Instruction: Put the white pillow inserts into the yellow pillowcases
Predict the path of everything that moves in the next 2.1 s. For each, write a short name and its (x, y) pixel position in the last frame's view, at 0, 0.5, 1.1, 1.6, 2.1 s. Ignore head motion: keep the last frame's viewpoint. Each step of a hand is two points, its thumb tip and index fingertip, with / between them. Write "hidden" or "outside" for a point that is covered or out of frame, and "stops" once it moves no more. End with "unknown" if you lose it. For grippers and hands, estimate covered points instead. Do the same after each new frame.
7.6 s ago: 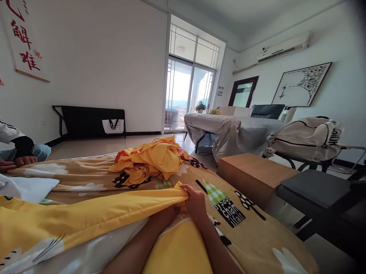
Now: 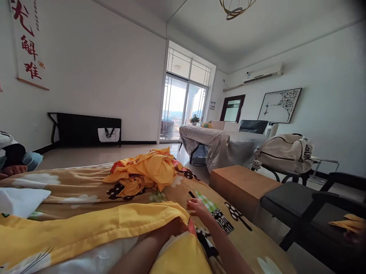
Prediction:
yellow pillowcase: hidden (108, 228) (87, 241) (136, 233) (138, 227)
right hand: (186, 197)/(184, 204) (172, 202)/(173, 207) (180, 174)/(179, 176) (200, 171)/(193, 164) (200, 265)/(193, 248)

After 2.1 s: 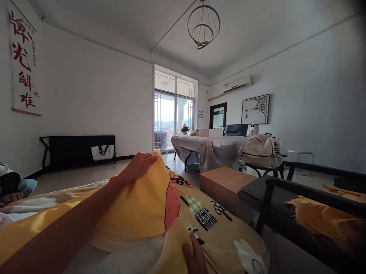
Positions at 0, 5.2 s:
yellow pillowcase: (132, 217) outside
right hand: (180, 244)/(178, 236) (146, 230)/(149, 235)

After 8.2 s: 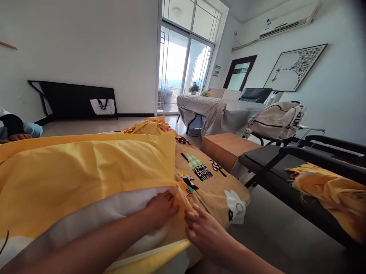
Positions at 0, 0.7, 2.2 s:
yellow pillowcase: (97, 175) (100, 170) (103, 167)
left hand: (170, 215)/(173, 208) (178, 199)/(183, 193) unknown
right hand: (189, 234)/(192, 234) (184, 223)/(186, 224) (193, 213)/(193, 212)

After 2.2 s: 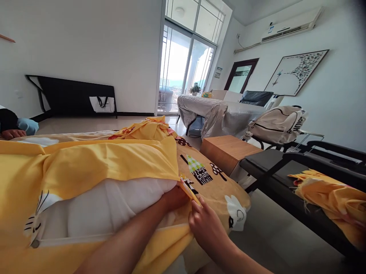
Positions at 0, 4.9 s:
right hand: (192, 220)/(191, 219) (192, 229)/(191, 232)

